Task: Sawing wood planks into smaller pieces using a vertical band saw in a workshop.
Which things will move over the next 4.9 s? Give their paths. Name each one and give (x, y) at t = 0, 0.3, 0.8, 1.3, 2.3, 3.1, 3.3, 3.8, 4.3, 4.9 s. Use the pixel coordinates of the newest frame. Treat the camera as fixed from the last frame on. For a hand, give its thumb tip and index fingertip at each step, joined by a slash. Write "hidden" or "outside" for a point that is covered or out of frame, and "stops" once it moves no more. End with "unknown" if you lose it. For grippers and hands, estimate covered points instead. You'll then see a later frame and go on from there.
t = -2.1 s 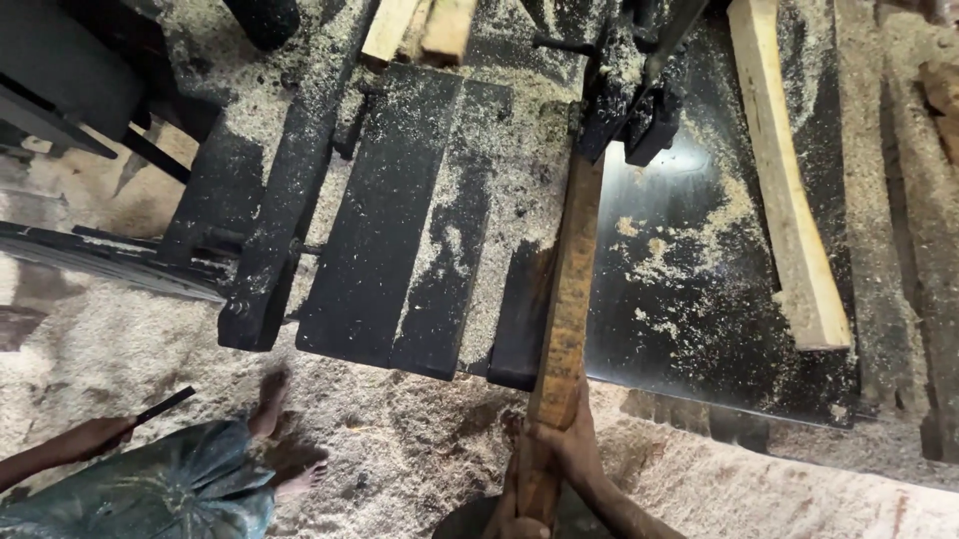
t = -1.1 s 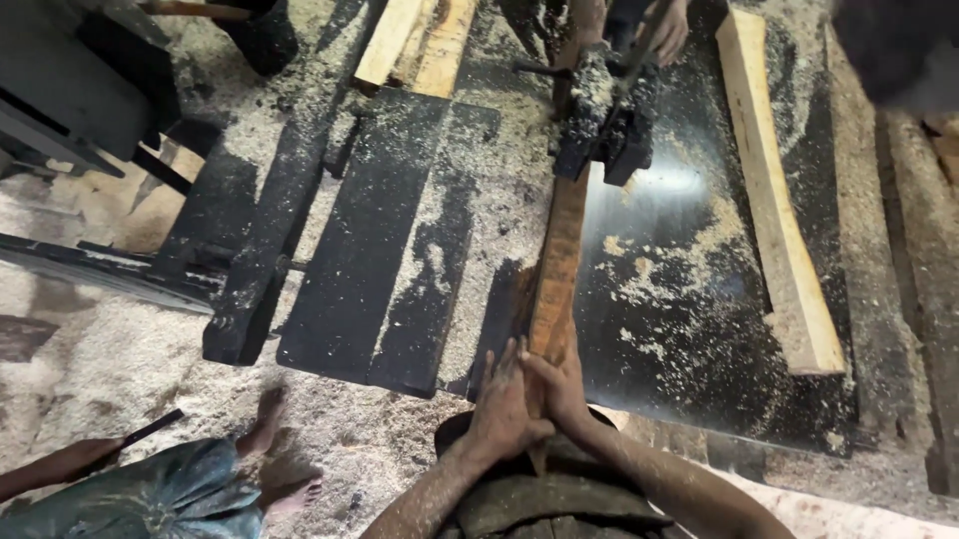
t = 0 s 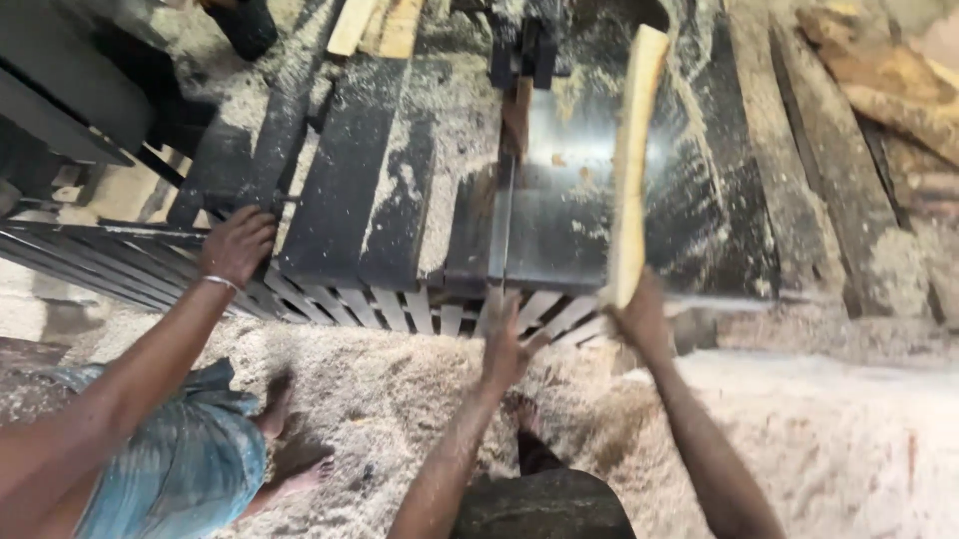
brown flat plank with a yellow sawn face: (517, 117) (517, 117) (517, 117) (517, 117) (517, 117) (714, 46) (691, 111) (529, 402) (465, 477) (535, 240)
pale curved plank: (632, 168) (562, 328) (493, 342) (500, 280) (520, 229) (527, 183) (529, 166) hidden hidden hidden
left hand: (542, 331)/(505, 282) (333, 257)/(328, 228) (236, 242)/(251, 215) (243, 250)/(243, 221) (263, 284)/(287, 254) (531, 236)/(502, 189) (528, 244)/(484, 205) (515, 469)/(527, 457) (493, 508)/(482, 479) (508, 345)/(487, 337)
right hand: (605, 305)/(642, 268) (533, 483)/(571, 436) (459, 460)/(510, 382) (463, 410)/(515, 360) (508, 332)/(525, 296) (614, 202)/(669, 159) (650, 229)/(672, 209) (509, 503)/(531, 437) (490, 464)/(529, 404) (506, 309)/(549, 269)

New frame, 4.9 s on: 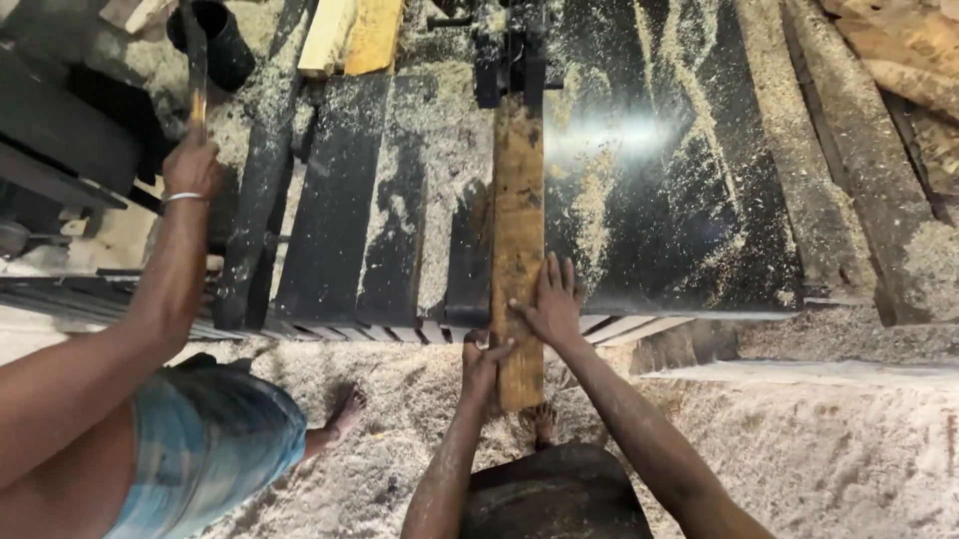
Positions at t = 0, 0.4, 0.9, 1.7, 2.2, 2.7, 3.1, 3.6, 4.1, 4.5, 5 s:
brown flat plank with a yellow sawn face: (518, 252) (532, 216) (537, 160) (589, 11) (589, 11) (645, 176) (571, 385) (485, 360) (498, 204) (509, 169) (513, 151)
left hand: (512, 344)/(491, 335) (527, 398)/(513, 365) (528, 268)/(518, 274) (530, 403)/(505, 368) (534, 450)/(517, 418) (542, 514)/(527, 479) (547, 498)/(548, 474) (505, 502)/(491, 459) (509, 325)/(484, 279) (536, 286)/(489, 246) (521, 228)/(493, 197)
right hand: (509, 304)/(551, 258) (531, 379)/(546, 330) (528, 277)/(542, 238) (622, 183)/(647, 154) (610, 216)/(668, 171) (613, 251)/(678, 202) (545, 455)/(599, 408) (483, 443)/(491, 390) (489, 241)/(510, 217) (510, 271)/(514, 242) (552, 274)/(563, 244)

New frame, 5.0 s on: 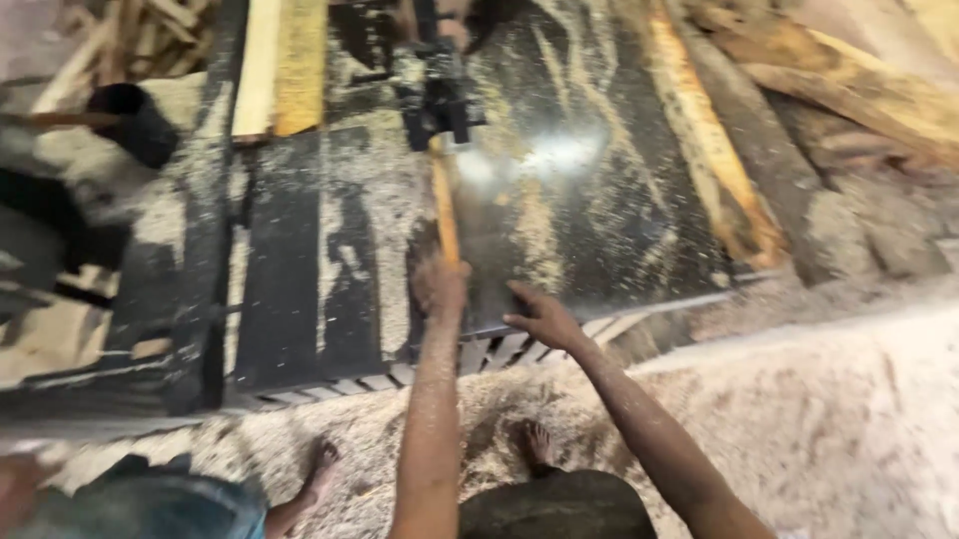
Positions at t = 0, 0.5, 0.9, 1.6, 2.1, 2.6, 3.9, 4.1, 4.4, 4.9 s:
long orange bark-edged plank with dark specks: (707, 135) (686, 133) (644, 301) (519, 475) (463, 473) (464, 345) (513, 135) (512, 155) stops
reddish-streaked plank with a pointed end: hidden hidden hidden (676, 124) (676, 124) (676, 124) (676, 124) (676, 124) (651, 119) (563, 366)
left hand: (468, 271)/(436, 244) (492, 357)/(439, 326) (609, 470)/(564, 414) outside outside outside/(495, 538) (491, 375)/(456, 298) (479, 334)/(442, 288) (469, 306)/(432, 285) (546, 485)/(553, 472)
right hand: (506, 312)/(512, 279) (679, 251)/(697, 230) (595, 461)/(586, 441) outside outside/(533, 501) outside/(547, 502) (483, 323)/(498, 257) (584, 207)/(615, 178) (635, 206)/(661, 177) (563, 465)/(595, 412)

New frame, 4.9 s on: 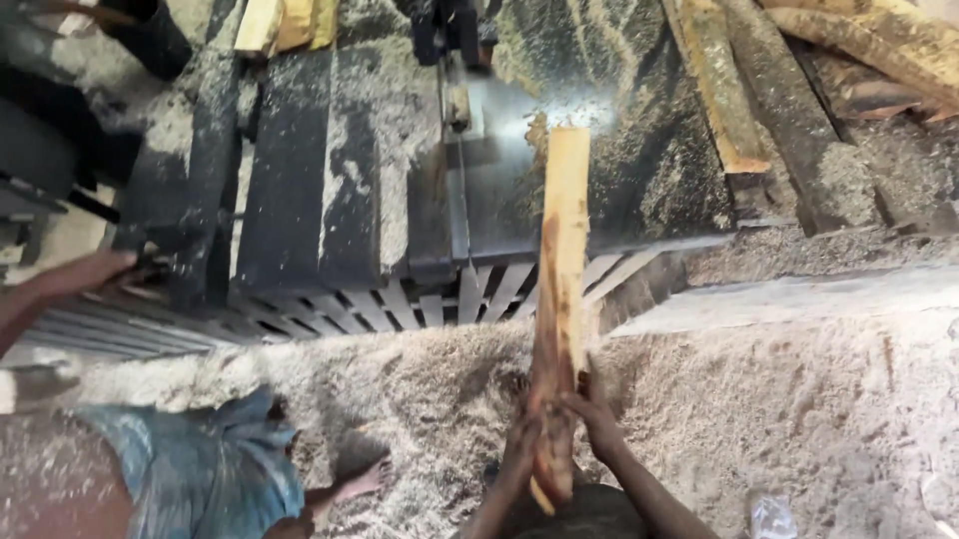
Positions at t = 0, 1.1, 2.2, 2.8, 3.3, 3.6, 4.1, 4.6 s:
long orange bark-edged plank with dark specks: (529, 43) (529, 43) (529, 43) (529, 43) (584, 121) (524, 278) (464, 312) (465, 245)
reddish-streaked plank with a pointed end: (560, 307) (473, 244) (472, 213) (469, 160) (471, 97) hidden hidden hidden
left hand: (534, 414)/(541, 408) (514, 416)/(483, 362) (495, 369)/(465, 317) (478, 241)/(451, 197) (536, 330)/(487, 283) (351, 496)/(362, 468) (268, 528)/(276, 513) (492, 475)/(490, 457)
right hand: (552, 396)/(587, 353) (472, 340)/(494, 273) (484, 355)/(502, 306) (477, 232)/(481, 196) (582, 243)/(611, 206) (525, 439)/(560, 389) (473, 526)/(513, 415) (496, 442)/(513, 395)

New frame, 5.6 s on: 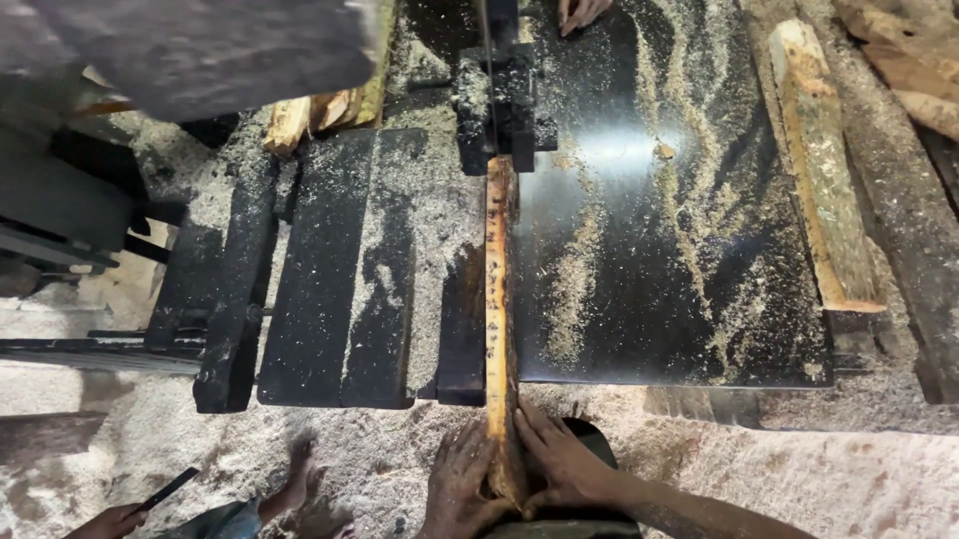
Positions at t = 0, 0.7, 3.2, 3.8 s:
long orange bark-edged plank with dark specks: (501, 307) (498, 258) hidden hidden
short grey-green bark slab: (823, 168) (823, 168) (491, 343) (494, 305)
left hand: (521, 507)/(493, 437) (499, 357)/(482, 317) outside/(489, 509) (507, 450)/(490, 403)
right hand: (519, 514)/(522, 406) (676, 252)/(729, 202) (471, 436)/(509, 372) (476, 361)/(512, 304)

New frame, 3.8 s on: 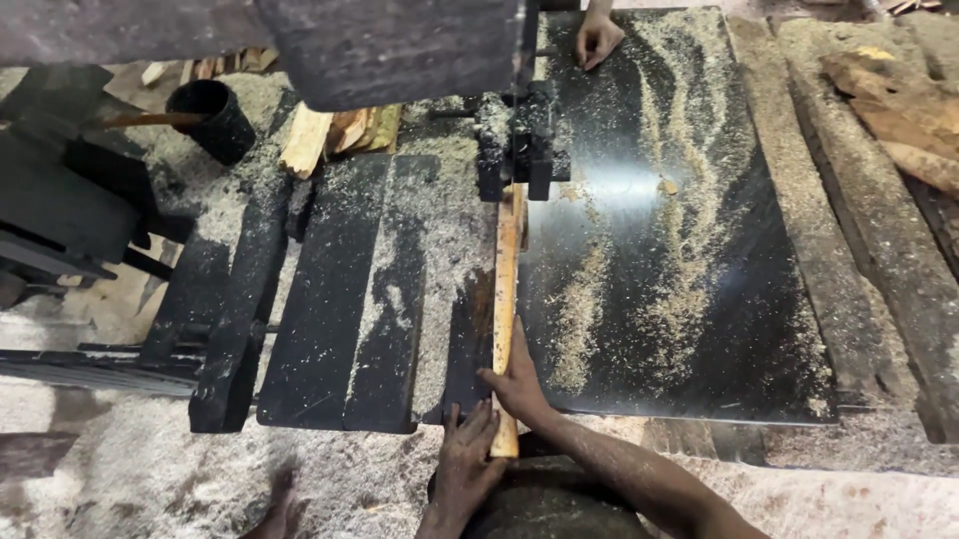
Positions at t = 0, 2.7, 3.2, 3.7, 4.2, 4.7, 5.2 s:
tapered orange plank with dark marks: hidden (654, 489) (518, 463) (517, 389) (536, 342) (503, 371) (495, 371)
right hand: (484, 371)/(522, 315) outside/(670, 520) outside/(542, 497) (499, 458)/(521, 412) (511, 428)/(538, 378) (471, 445)/(513, 389) (471, 384)/(505, 344)

